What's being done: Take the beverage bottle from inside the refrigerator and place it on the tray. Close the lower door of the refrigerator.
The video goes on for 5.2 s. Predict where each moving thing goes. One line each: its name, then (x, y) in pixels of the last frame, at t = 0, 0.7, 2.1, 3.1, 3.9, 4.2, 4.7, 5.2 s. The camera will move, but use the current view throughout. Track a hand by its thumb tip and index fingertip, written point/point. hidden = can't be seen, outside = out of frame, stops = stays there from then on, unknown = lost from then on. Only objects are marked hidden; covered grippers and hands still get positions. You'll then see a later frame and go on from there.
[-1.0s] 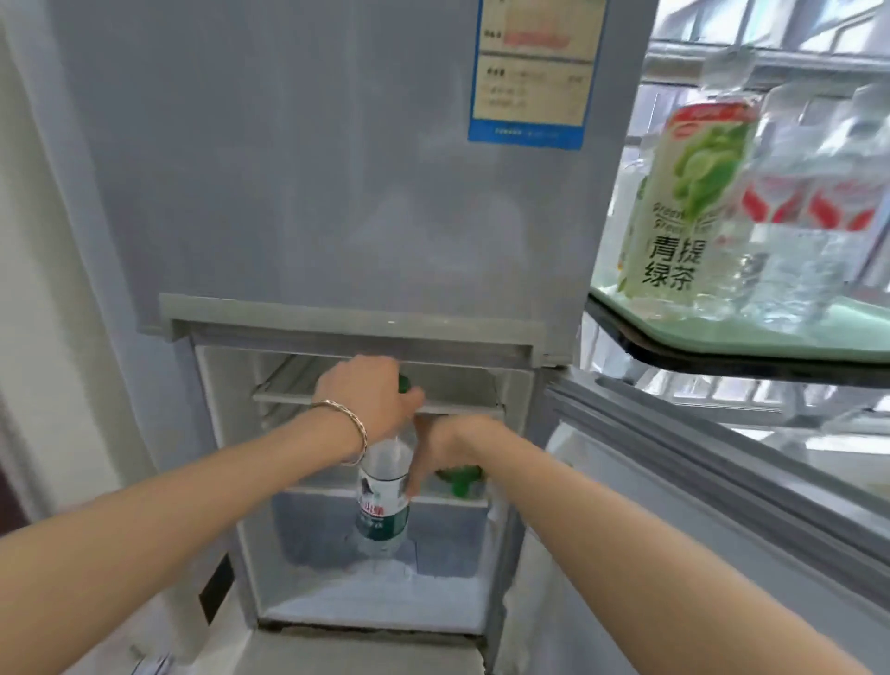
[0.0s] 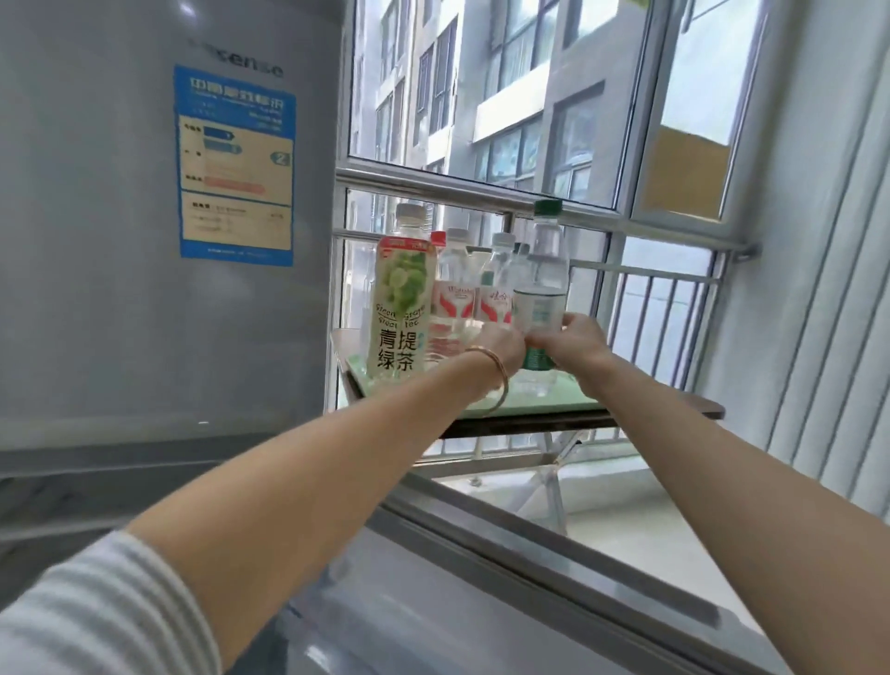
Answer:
clear water bottle with green cap and green-white label: (538, 299) (533, 317) stops
green plum tea bottle: hidden hidden (251, 546) (179, 628) (309, 404) (412, 320) (425, 330) (424, 323)
left hand: (515, 332)/(512, 339) (505, 382)/(520, 367) (186, 624)/(192, 602) (171, 628)/(171, 558) (301, 363)/(306, 312) (424, 287)/(403, 239) (442, 301)/(415, 254) (382, 403)/(394, 398)
right hand: (514, 335)/(529, 329) (524, 348)/(552, 341) (214, 630)/(242, 583) (176, 591)/(173, 561) (289, 270)/(309, 266) (399, 207)/(413, 186) (424, 241)/(439, 219) (430, 358)/(417, 336)

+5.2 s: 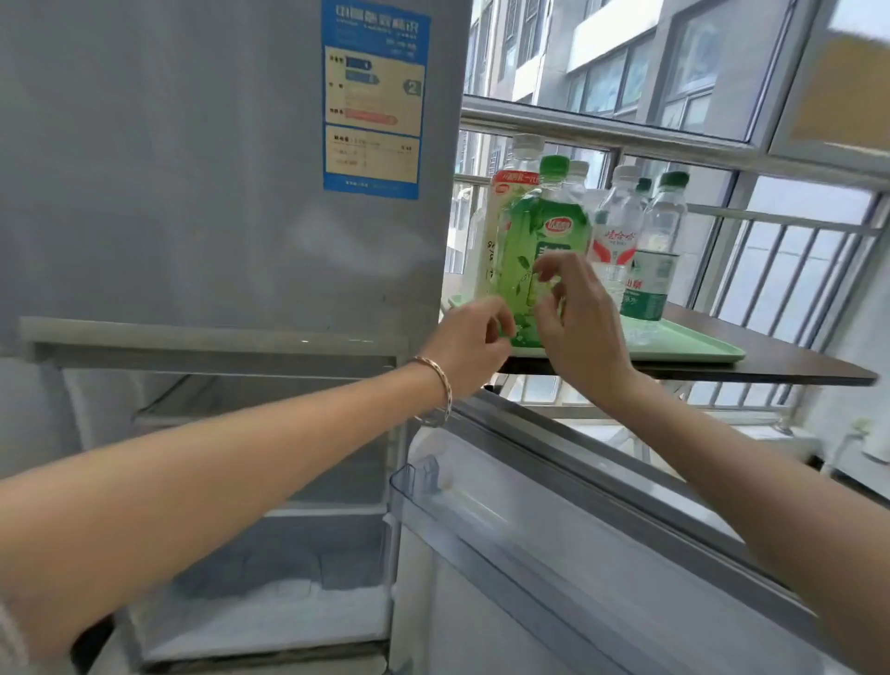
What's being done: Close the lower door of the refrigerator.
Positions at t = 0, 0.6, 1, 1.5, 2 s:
gray lower refrigerator door: (598, 592) (609, 640) outside (342, 634) (293, 542)
left hand: (498, 336)/(509, 333) (493, 439)/(503, 405) (437, 420)/(464, 415) (239, 456)/(281, 424) (127, 426)/(156, 366)
right hand: (550, 295)/(538, 272) (551, 504)/(575, 437) (450, 538)/(497, 477) (283, 480)/(303, 449) (184, 436)/(236, 375)

